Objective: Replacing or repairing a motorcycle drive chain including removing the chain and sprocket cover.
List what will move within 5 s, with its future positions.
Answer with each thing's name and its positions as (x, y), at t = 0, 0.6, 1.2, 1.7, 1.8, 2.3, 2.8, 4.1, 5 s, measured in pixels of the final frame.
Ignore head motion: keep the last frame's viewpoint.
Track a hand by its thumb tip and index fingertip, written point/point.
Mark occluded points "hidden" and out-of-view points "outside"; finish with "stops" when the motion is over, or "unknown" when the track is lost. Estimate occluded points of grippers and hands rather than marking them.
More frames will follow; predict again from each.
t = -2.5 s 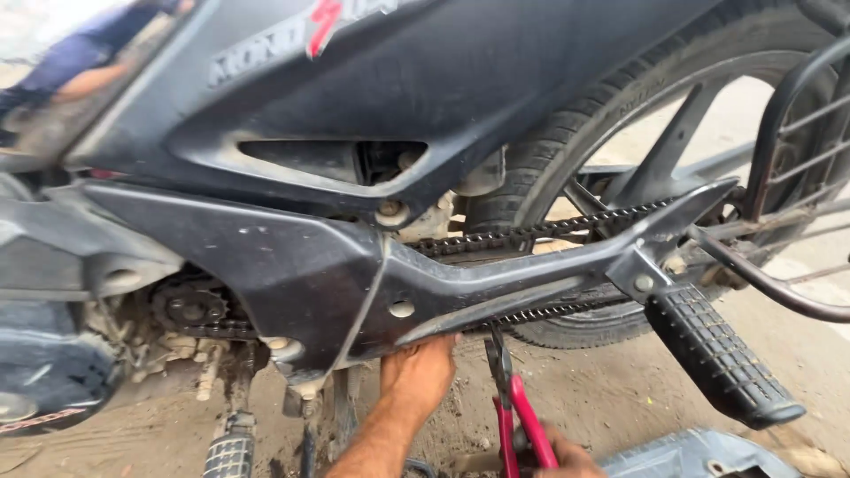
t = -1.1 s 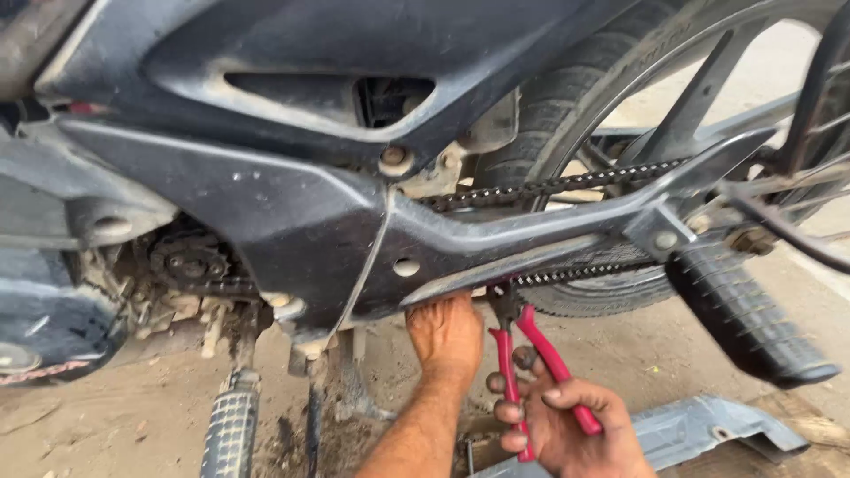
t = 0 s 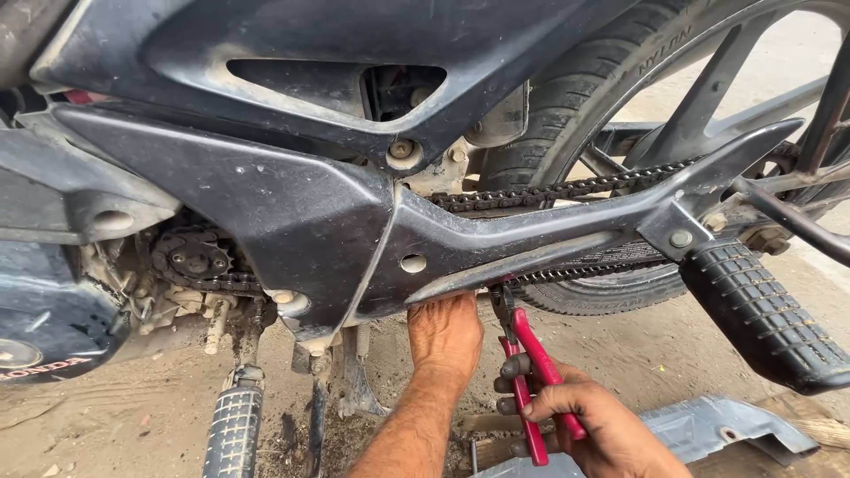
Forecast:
red-handled pliers: (519, 345) (527, 338) (554, 369) (570, 387) (511, 331) (568, 411) hidden (592, 385) (603, 416)
motorcycle drive chain: (531, 195) (533, 187) (543, 189) (563, 187) (563, 176) (563, 183) (564, 166) (588, 155) (585, 175)
left hand: (459, 307)/(459, 293) (467, 297)/(466, 280) (473, 295)/(472, 293) (475, 307)/(469, 303) (477, 310)/(472, 309) (481, 306)/(480, 294) (477, 304)/(477, 294) (464, 316)/(470, 285) (473, 320)/(478, 295)

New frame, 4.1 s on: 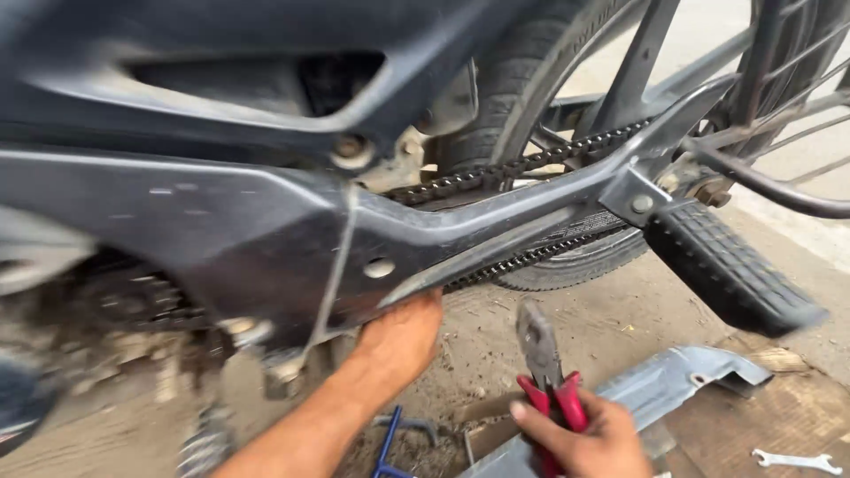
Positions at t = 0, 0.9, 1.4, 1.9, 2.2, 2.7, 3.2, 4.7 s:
red-handled pliers: (547, 382) (564, 404) (541, 386) (513, 364) (491, 348) (489, 343) (493, 381) (493, 340)
motorcycle drive chain: (511, 169) (513, 185) (495, 185) (493, 183) (486, 185) (492, 191) (491, 185) (496, 182)
left hand: (420, 339)/(421, 306) (429, 340)/(432, 315) (443, 323)/(435, 321) (430, 330)/(434, 314) (432, 323)/(433, 309) (423, 334)/(418, 327) (423, 314)/(420, 308) (434, 315)/(433, 305)
right hand: (524, 420)/(534, 410) (434, 367)/(450, 350) unknown

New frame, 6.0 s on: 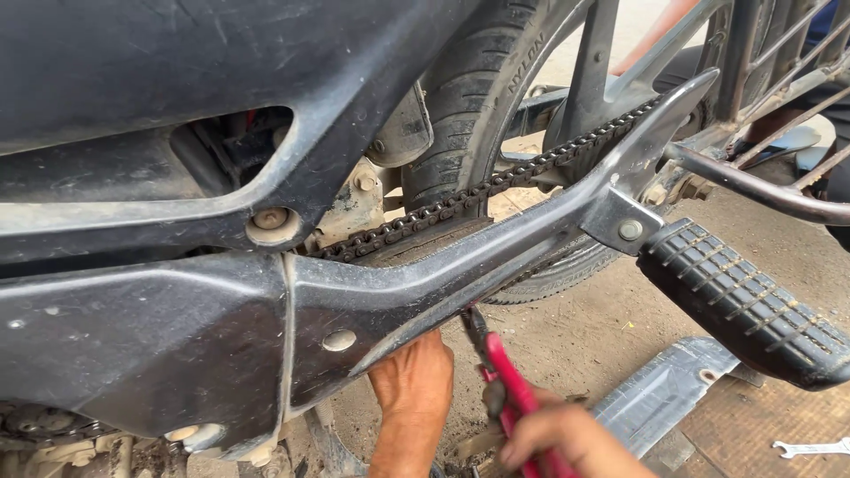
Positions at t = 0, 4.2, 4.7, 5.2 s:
red-handled pliers: (498, 369) (718, 284) (663, 274) (723, 229)
motorcycle drive chain: (478, 194) (542, 139) stops
motorcycle rear wheel: (584, 139) (604, 70) (614, 72) (616, 97)
right hand: (517, 443)/(488, 407) (678, 281)/(659, 265) (659, 283)/(647, 269) (746, 266)/(712, 232)

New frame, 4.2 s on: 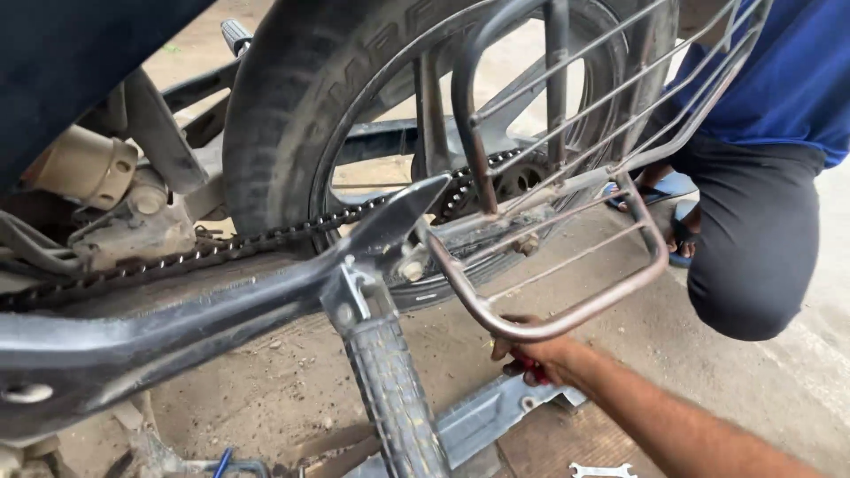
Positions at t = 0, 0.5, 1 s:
red-handled pliers: (527, 365) (504, 341) (567, 305)
motorcycle rear wheel: (452, 153) (459, 149) (449, 174)
right hand: (494, 357)/(488, 337) (496, 349)/(493, 333) (574, 344)/(562, 304)

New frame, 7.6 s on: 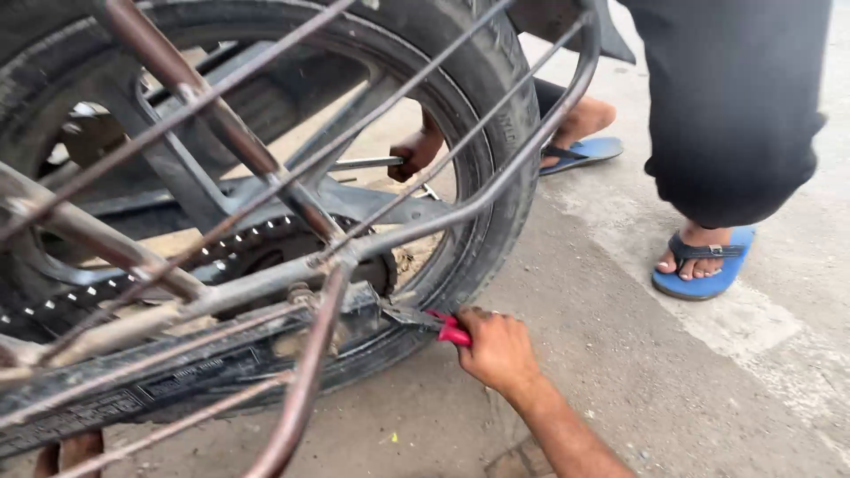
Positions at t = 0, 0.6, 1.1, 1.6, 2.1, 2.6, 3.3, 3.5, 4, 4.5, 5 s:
red-handled pliers: (438, 327) (457, 355) (466, 383) (368, 410) (353, 418) (266, 470) outside (272, 465) outside (278, 467) (249, 457)
motorcycle drive chain: (126, 281) (126, 281) (126, 281) (126, 281) (126, 281) (126, 281) (126, 281) (126, 281) (68, 274) (41, 278) (105, 259)
motorcycle rear wheel: (239, 199) (239, 199) (239, 199) (239, 199) (239, 199) (239, 199) outside outside stops
right hand: (467, 343)/(464, 327) (475, 360)/(473, 341) (468, 436)/(481, 369) (373, 457)/(387, 396) (357, 467)/(368, 404) outside/(289, 450) outside/(228, 447) outside/(296, 443) outside/(187, 472) outside outside

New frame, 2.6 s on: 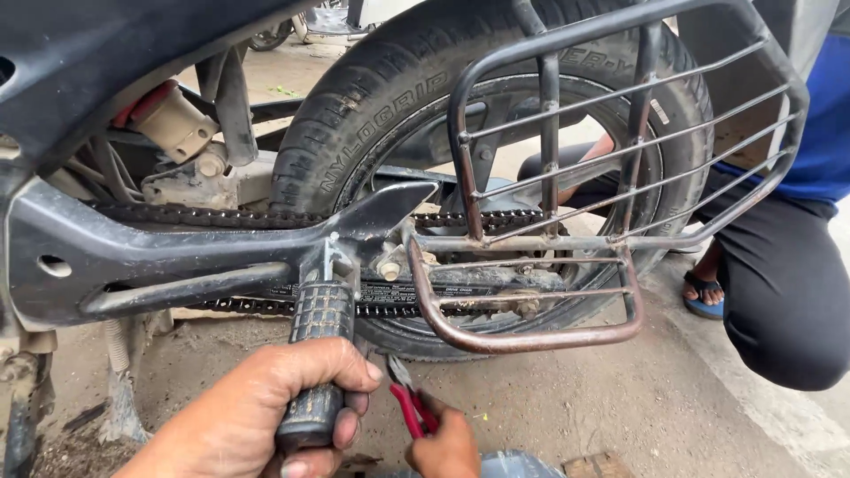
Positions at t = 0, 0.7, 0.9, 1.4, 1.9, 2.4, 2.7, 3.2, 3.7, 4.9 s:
red-handled pliers: (409, 398) (393, 387) (414, 396) (364, 406) (428, 395) (450, 366) (436, 366) (437, 396) (452, 396) (364, 380)
motorcycle drive chain: (252, 219) (252, 219) (252, 219) (241, 210) (236, 206) (264, 207) (245, 206) (191, 214) (202, 368) (72, 412)
right hand: (423, 445)/(424, 390) (385, 411)/(398, 366) (418, 446)/(430, 387) (321, 411)/(359, 378) (419, 463)/(416, 422) (438, 413)/(440, 388) (454, 409)/(425, 378) outside/(431, 430) (454, 445)/(457, 415) (369, 441)/(372, 389)

